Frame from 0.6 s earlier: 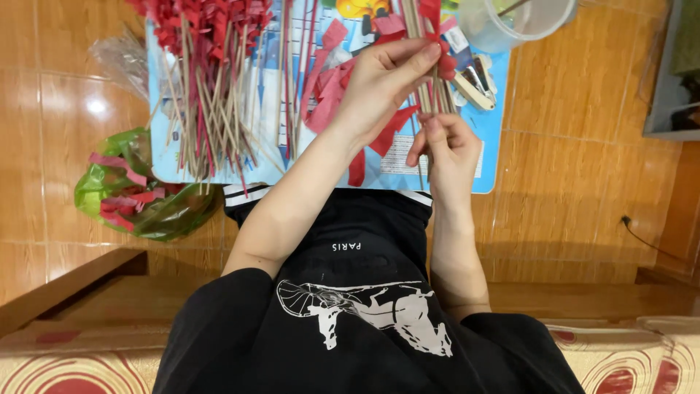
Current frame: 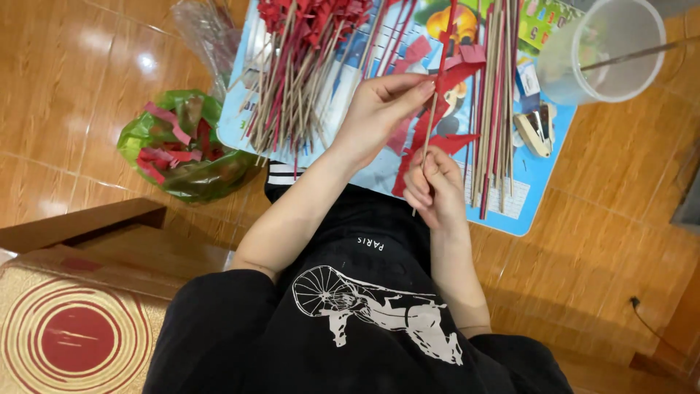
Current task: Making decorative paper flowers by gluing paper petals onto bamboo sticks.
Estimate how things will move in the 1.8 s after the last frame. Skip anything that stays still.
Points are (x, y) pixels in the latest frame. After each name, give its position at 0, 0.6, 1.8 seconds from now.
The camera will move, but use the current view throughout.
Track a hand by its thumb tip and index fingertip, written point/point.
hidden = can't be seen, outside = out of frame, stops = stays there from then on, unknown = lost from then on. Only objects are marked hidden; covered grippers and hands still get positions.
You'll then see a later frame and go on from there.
bamboo stick with red paper petals: (435, 98) (304, 47) hidden
left hand: (426, 89)/(437, 82) (315, 48)/(306, 34) (410, 101)/(413, 79)
right hand: (433, 155)/(419, 160) (495, 123)/(483, 118) (460, 82)/(457, 66)

